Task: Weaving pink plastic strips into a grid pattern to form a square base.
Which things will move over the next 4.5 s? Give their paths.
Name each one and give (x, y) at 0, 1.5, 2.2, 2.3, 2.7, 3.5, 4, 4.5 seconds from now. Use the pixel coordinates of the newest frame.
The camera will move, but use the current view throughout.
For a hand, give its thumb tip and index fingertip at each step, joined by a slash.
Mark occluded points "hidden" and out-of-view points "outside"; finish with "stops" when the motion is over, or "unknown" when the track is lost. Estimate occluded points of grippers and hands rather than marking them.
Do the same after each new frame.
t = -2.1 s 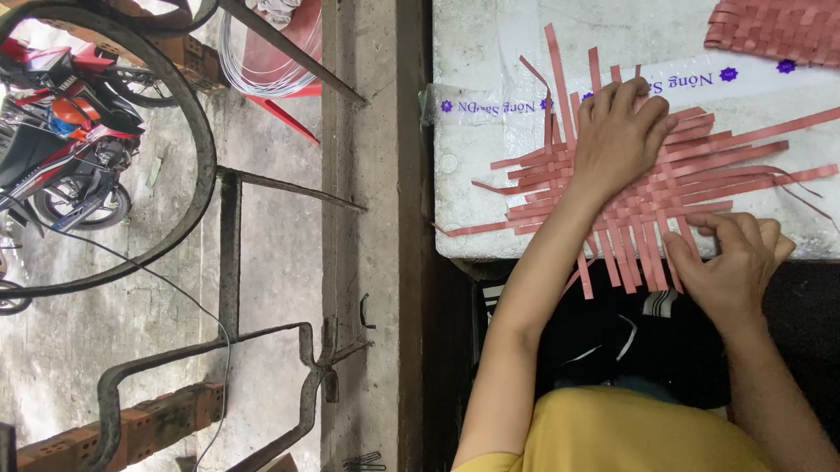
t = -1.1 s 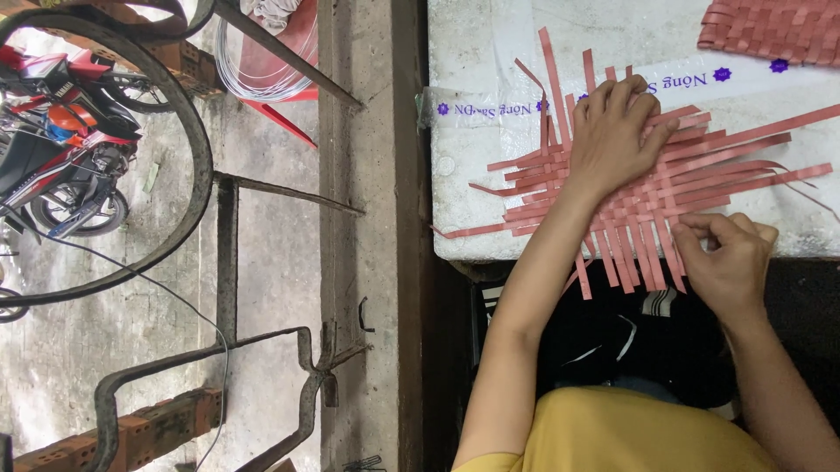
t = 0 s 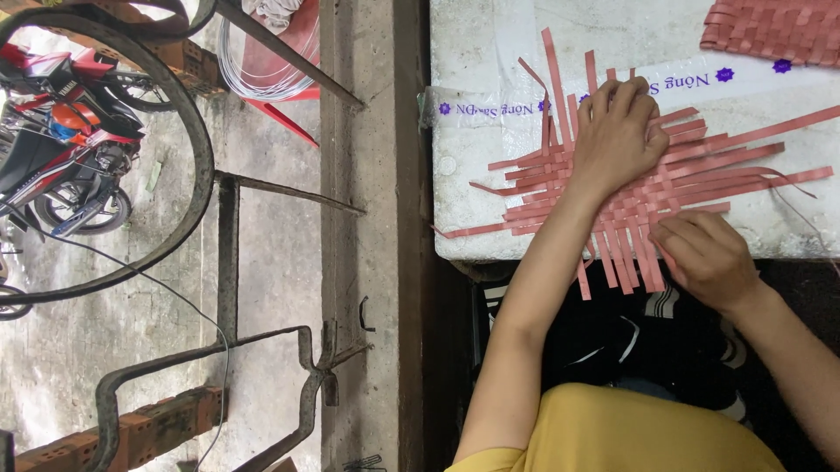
left hand: (655, 130)/(651, 115) (653, 130)/(651, 118) (654, 132)/(651, 115) (653, 133)/(651, 115) (650, 132)/(652, 111) (650, 133)/(648, 121) (616, 117)/(637, 103) (640, 176)/(652, 151)
right hand: (657, 234)/(656, 230) (681, 227)/(687, 211) (667, 213)/(673, 210) (669, 215)/(674, 210) (662, 214)/(673, 201) (664, 212)/(673, 186) (663, 211)/(670, 187) (685, 209)/(666, 185)

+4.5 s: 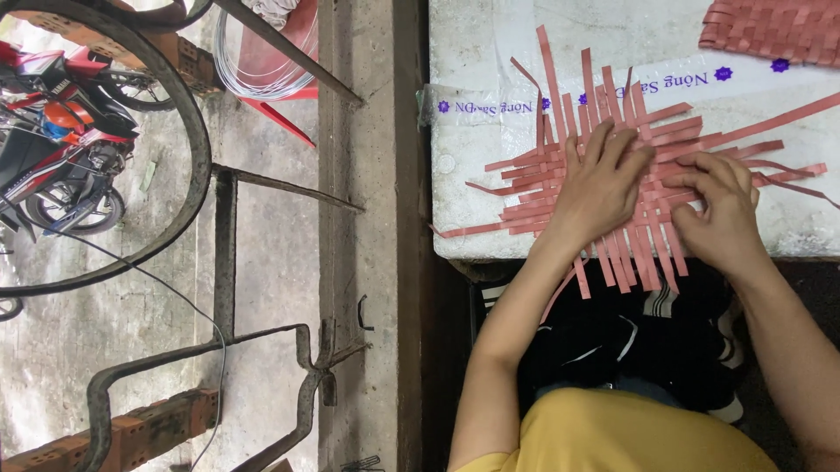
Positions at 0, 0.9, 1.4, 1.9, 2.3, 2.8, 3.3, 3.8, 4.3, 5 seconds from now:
left hand: (640, 175)/(652, 150) (646, 185)/(663, 166) (648, 187)/(662, 165) (648, 200)/(685, 182) (655, 209)/(680, 199) (657, 206)/(676, 197) (661, 206)/(676, 198) (661, 208)/(670, 201) (622, 165)/(630, 148) (617, 168)/(624, 133)
right hand: (684, 208)/(666, 184) (671, 208)/(668, 169) (667, 198)/(671, 174) (652, 101)/(653, 80) (650, 100)/(639, 78) (650, 93)/(646, 87) (634, 98)/(636, 92) (666, 124)/(666, 114) (669, 164)/(655, 132) (655, 166)/(659, 127)

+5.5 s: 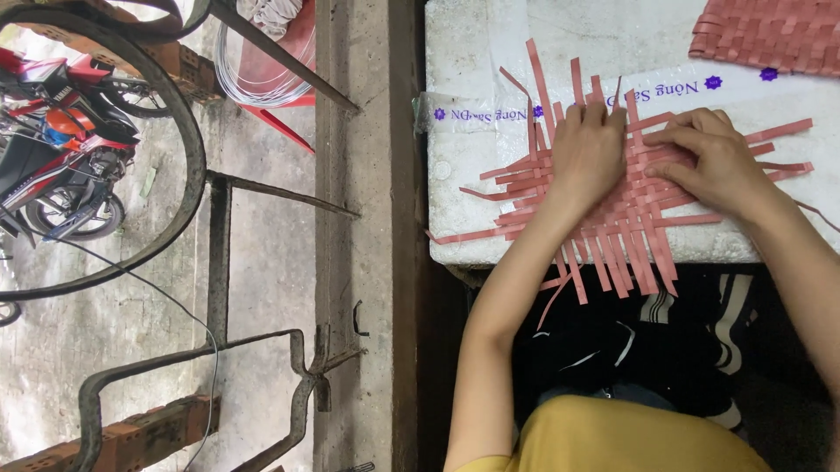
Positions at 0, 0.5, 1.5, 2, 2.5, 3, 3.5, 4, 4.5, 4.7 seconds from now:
left hand: (604, 137)/(614, 119) (646, 105)/(627, 113) (632, 105)/(625, 106) (632, 107)/(626, 105) (630, 108)/(625, 106) (631, 108)/(630, 106) (631, 108)/(627, 104) (632, 103)/(628, 107) (548, 240)/(544, 219) (542, 255)/(540, 229)
right hand: (651, 174)/(647, 140) (647, 177)/(651, 142) (663, 175)/(644, 142) (664, 284)/(662, 225) (678, 258)/(657, 252) (666, 259)/(655, 261) (668, 238)/(668, 222) (649, 222)/(657, 208) (654, 224)/(664, 212) (642, 236)/(662, 215)

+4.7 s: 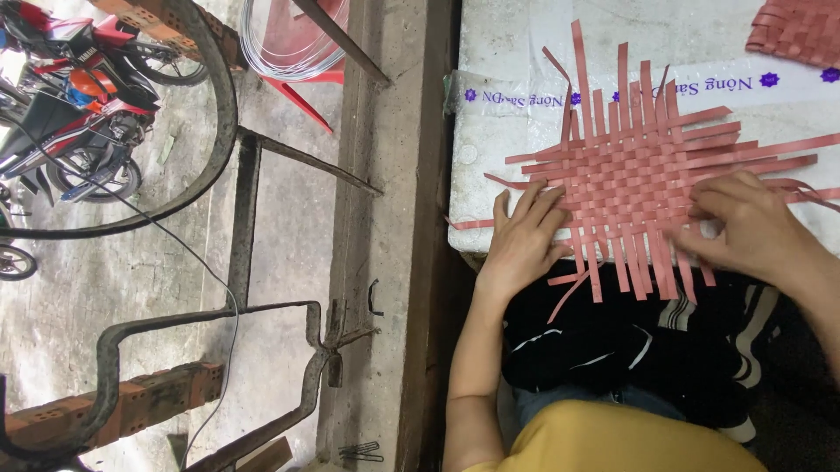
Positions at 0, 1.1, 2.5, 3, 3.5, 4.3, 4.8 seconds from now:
left hand: (565, 247)/(566, 220) (568, 240)/(555, 233) (600, 239)/(588, 216) (590, 236)/(588, 212) (584, 231)/(581, 214) (563, 220)/(561, 193) (562, 233)/(559, 216)
right hand: (671, 236)/(695, 215) (703, 183)/(691, 184) (685, 234)/(701, 231) (690, 219)/(700, 224) (672, 222)/(697, 223) (669, 219)/(685, 212) (669, 219)/(685, 212)

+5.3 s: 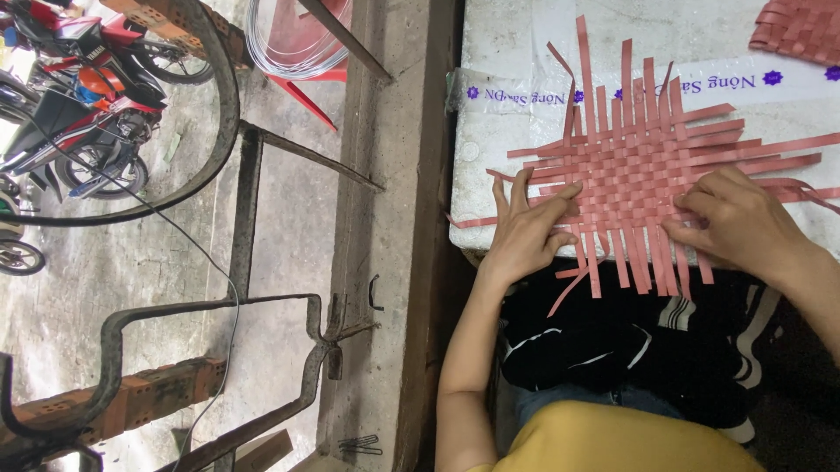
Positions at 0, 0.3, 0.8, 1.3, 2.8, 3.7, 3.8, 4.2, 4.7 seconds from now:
left hand: (575, 239)/(577, 201) (572, 240)/(553, 184) (574, 244)/(562, 181) (578, 246)/(571, 181) (581, 235)/(558, 186) (560, 213)/(564, 173) stops
right hand: (668, 224)/(685, 209) (667, 227)/(684, 211) (669, 229)/(684, 209) (668, 228)/(686, 210) (667, 226)/(679, 206) (665, 225)/(677, 208) (665, 224)/(677, 212) (666, 225)/(677, 209) (666, 225)/(674, 174)

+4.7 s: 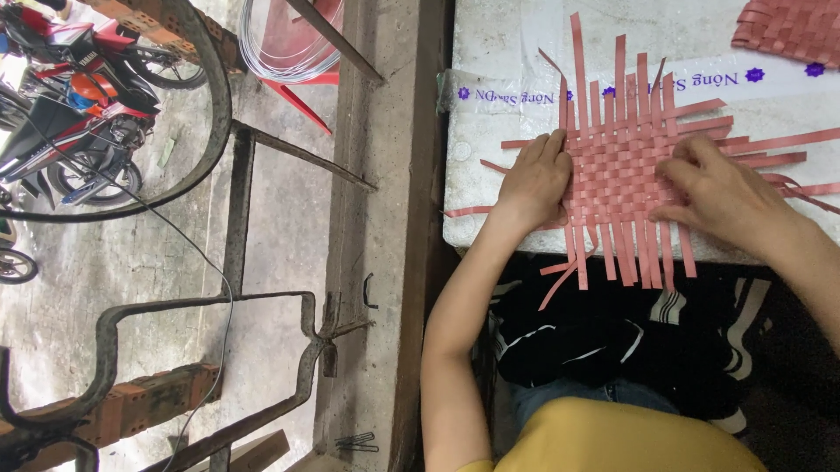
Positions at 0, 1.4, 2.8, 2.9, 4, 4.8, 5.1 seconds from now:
left hand: (556, 211)/(559, 170) (581, 177)/(596, 121) (557, 232)/(585, 143) (559, 229)/(585, 143) (610, 236)/(592, 145) (604, 220)/(580, 161) (606, 217)/(584, 154)
right hand: (655, 220)/(663, 170) (658, 216)/(620, 115) (636, 219)/(621, 118) (608, 226)/(623, 119) (632, 242)/(617, 126) (655, 227)/(631, 127) (654, 225)/(638, 122)

